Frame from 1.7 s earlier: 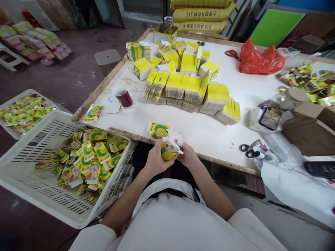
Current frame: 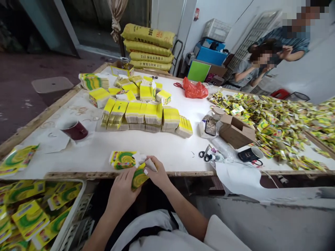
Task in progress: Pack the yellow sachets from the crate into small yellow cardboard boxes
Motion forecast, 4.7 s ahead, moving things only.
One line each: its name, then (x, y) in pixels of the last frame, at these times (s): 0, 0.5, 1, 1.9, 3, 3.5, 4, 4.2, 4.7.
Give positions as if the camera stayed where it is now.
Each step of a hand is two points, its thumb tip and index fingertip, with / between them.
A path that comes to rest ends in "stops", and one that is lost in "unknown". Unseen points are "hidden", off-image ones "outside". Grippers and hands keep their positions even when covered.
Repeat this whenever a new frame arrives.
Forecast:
small yellow cardboard box: (125, 160) (125, 160) (125, 160) (125, 160) (125, 158) (125, 159) (106, 178) (106, 178) (121, 171)
left hand: (139, 180)/(137, 168) (141, 181)/(139, 168) (141, 180)/(137, 165) (140, 179)/(137, 163) (115, 180)/(108, 173) (119, 183)/(114, 177) unknown
right hand: (145, 170)/(145, 160) (149, 167)/(145, 159) (154, 164)/(146, 155) (143, 179)/(138, 165) (134, 164)/(133, 160) (134, 164)/(133, 157) (118, 194)/(122, 179) (114, 200)/(120, 180) (127, 173)/(131, 172)

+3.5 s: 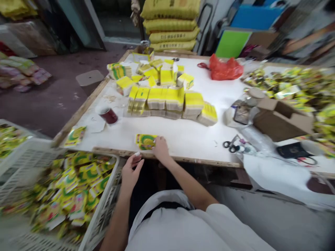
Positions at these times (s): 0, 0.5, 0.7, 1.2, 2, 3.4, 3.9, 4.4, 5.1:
small yellow cardboard box: (147, 142) (132, 155) (132, 155) (144, 151) (150, 158) (156, 154) (153, 153) hidden hidden
small yellow cardboard box: hidden (148, 140) (148, 140) (148, 140) (148, 140) (148, 140) (148, 140) (148, 142) (142, 146)
right hand: (154, 147)/(154, 141) (142, 168)/(145, 157) (139, 173)/(144, 158) (149, 153)/(153, 153) (158, 154)/(153, 154) (156, 159)/(151, 145) (164, 154)/(157, 152) (157, 147)/(156, 140) (150, 155)/(152, 150)

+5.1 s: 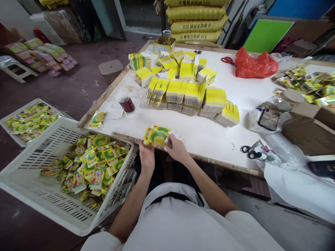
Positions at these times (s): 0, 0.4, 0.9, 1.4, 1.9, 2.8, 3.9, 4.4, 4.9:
small yellow cardboard box: (158, 137) (155, 147) (166, 146) (164, 150) (170, 151) (170, 147) (171, 144) (168, 144) (172, 149)
left hand: (142, 148)/(147, 140) (150, 148)/(152, 140) (154, 144)/(153, 141) (172, 158)/(163, 140) (175, 158)/(166, 141) (166, 149)/(167, 142) (169, 145)/(173, 140) (169, 146)/(164, 136) (170, 155)/(169, 143)
right hand: (164, 148)/(166, 144) (160, 157)/(165, 150) (172, 148)/(174, 148) (173, 151)/(168, 153) (176, 139)/(171, 141) (174, 145)/(178, 146) (177, 144)/(178, 143) (175, 143)/(175, 145) (173, 149)/(168, 140)

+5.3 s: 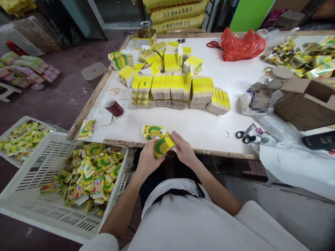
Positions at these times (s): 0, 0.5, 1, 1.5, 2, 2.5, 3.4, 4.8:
small yellow cardboard box: (154, 132) (154, 132) (153, 134) (142, 141) (150, 147) (152, 153) (159, 152) (157, 147)
left hand: (163, 152)/(159, 139) (163, 155)/(157, 141) (125, 160)/(104, 159) (129, 148)/(139, 139) (141, 143)/(144, 140) (161, 155)/(154, 142) (161, 152)/(155, 144) (158, 148)/(153, 140)
right hand: (170, 145)/(165, 135) (168, 151)/(163, 140) (160, 137)/(160, 133) (154, 151)/(157, 145) (161, 144)/(159, 143) (162, 149)/(156, 152) (163, 143)/(163, 148) (165, 145)/(165, 147)

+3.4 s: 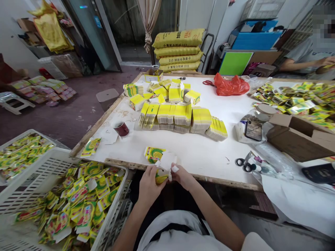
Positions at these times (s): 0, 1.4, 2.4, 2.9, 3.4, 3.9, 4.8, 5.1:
small yellow cardboard box: (163, 175) (162, 171) (160, 170) (160, 178) (159, 172) (76, 198) stops
left hand: (164, 176)/(159, 167) (161, 171)/(157, 162) (161, 178)/(157, 165) (161, 184)/(159, 171) (160, 180)/(157, 166) (118, 183)/(110, 179) (147, 170)/(144, 166) (148, 172)/(145, 168)
right hand: (167, 166)/(166, 171) (168, 168)/(168, 171) (167, 173)/(159, 161) (169, 181)/(160, 176) (162, 179)/(162, 159) (165, 161)/(166, 156) (164, 158)/(165, 154) (163, 161)/(163, 156)

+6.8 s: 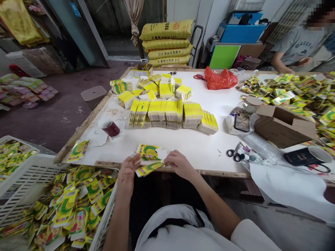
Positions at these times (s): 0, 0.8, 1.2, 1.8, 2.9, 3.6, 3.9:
small yellow cardboard box: (150, 167) (160, 177) (156, 174) (158, 172) hidden hidden hidden
small yellow cardboard box: (151, 152) (151, 152) (151, 152) (151, 152) (149, 153) (139, 177) (149, 170)
left hand: (132, 167)/(135, 156) (168, 183)/(157, 168) (162, 178)/(152, 166) (159, 182)/(156, 166) unknown
right hand: (167, 163)/(163, 166) (163, 163)/(161, 165) (165, 166)/(154, 163) (163, 172)/(155, 163) (156, 158)/(156, 154) (144, 193)/(150, 180) (152, 173)/(157, 169)

